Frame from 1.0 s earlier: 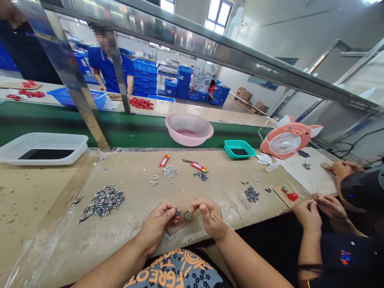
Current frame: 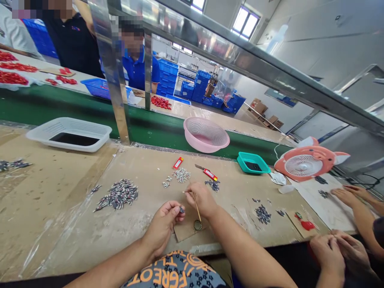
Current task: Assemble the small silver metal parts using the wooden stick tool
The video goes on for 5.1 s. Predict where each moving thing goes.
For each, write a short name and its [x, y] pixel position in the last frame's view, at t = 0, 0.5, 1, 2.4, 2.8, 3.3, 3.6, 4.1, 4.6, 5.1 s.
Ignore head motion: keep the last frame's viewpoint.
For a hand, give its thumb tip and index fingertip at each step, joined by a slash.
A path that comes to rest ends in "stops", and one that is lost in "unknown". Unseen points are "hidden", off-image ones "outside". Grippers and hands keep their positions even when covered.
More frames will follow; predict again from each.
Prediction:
thin wooden stick: [196, 206] [197, 224] [196, 225] [221, 200] [207, 191] [218, 202] [216, 226] [208, 240] [209, 247] [223, 240]
small silver metal part: [184, 192] [184, 211] [183, 211] hidden hidden hidden hidden hidden hidden hidden
small dark gray part: hidden hidden hidden hidden hidden [202, 198] [199, 217] [191, 225] [194, 229] [183, 220]
left hand: [180, 207]/[181, 208] [180, 207]/[181, 207] [181, 208]/[181, 208] [147, 201]/[147, 196] [124, 190]/[125, 187] [182, 209]/[184, 206] [202, 219]/[198, 218] [195, 223]/[193, 216] [197, 234]/[195, 227] [184, 218]/[183, 216]
right hand: [187, 193]/[185, 194] [188, 215]/[183, 215] [187, 217]/[182, 217] [219, 192]/[217, 189] [205, 185]/[205, 184] [205, 193]/[203, 196] [199, 215]/[196, 216] [195, 229]/[193, 221] [196, 232]/[193, 227] [214, 234]/[207, 232]

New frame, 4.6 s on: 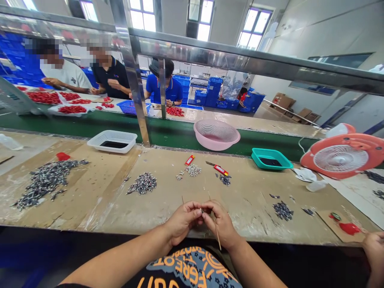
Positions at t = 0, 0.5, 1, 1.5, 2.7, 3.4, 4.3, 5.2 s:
thin wooden stick: [215, 226] [230, 224] [227, 229] [230, 224] [226, 222] [227, 223] [225, 221] [190, 189]
small dark gray part: [202, 210] [192, 203] [193, 204] [198, 211] [195, 208] [197, 210] [197, 212] [180, 195]
left hand: [203, 213]/[202, 209] [193, 201]/[192, 200] [193, 203]/[192, 202] [197, 208]/[196, 208] [195, 205]/[194, 205] [197, 207]/[196, 208] [197, 208]/[197, 210] [179, 192]/[179, 193]
right hand: [204, 213]/[201, 209] [221, 218]/[215, 217] [215, 221]/[209, 220] [216, 219]/[209, 218] [215, 217]/[210, 217] [215, 217]/[207, 218] [212, 215]/[205, 217] [185, 181]/[184, 180]

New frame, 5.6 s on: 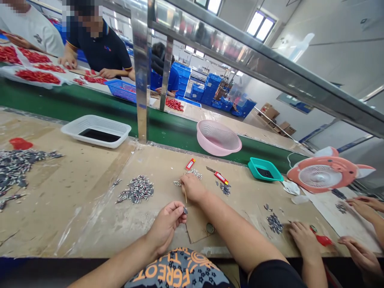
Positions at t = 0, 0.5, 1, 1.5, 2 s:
thin wooden stick: [185, 196] [190, 193] [194, 204] [198, 216] [203, 230]
small silver metal part: hidden [186, 196] [184, 204] [183, 206] [183, 210]
left hand: [183, 208]/[183, 209] [179, 203]/[179, 203] [179, 206]/[179, 202] [181, 209]/[179, 205] [183, 212]/[180, 206]
right hand: [183, 184]/[180, 185] [189, 197]/[188, 196] [188, 206]/[189, 204] [186, 207]/[186, 204] [186, 213]/[187, 210]

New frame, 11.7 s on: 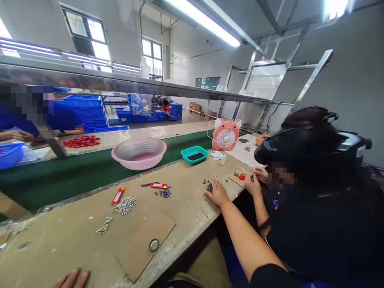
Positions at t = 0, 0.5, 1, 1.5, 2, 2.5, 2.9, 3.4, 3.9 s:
thin wooden stick: hidden [184, 202] hidden hidden hidden [182, 204] [184, 225] hidden hidden
pile of dark gray parts: [210, 188] [178, 193] [175, 199] [169, 202] [169, 199] stops
pile of silver metal parts: [125, 206] [125, 206] [125, 206] [125, 206] [125, 206] [129, 210] [131, 214] stops
right hand: [206, 191]/[208, 181] [179, 195]/[176, 191] [187, 186]/[185, 184] [166, 194]/[161, 191] [157, 183]/[157, 180] [175, 195]/[173, 195] [178, 214]/[176, 213] [175, 216]/[177, 214] [175, 217]/[177, 213]

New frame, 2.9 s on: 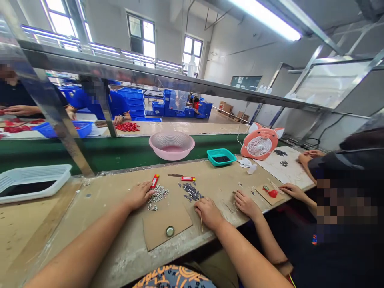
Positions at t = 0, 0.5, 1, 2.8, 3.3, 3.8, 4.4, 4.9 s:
thin wooden stick: [201, 222] hidden hidden [193, 217] [186, 229] [172, 219] [187, 229] [189, 222]
small dark gray part: hidden hidden hidden hidden [167, 223] [160, 221] [162, 214] [163, 216]
right hand: [196, 210]/[195, 209] [194, 211]/[195, 209] [194, 211]/[196, 208] [186, 209]/[184, 206] [169, 225]/[170, 220] [169, 219]/[166, 216] [175, 228]/[173, 233] [176, 225]/[174, 232]

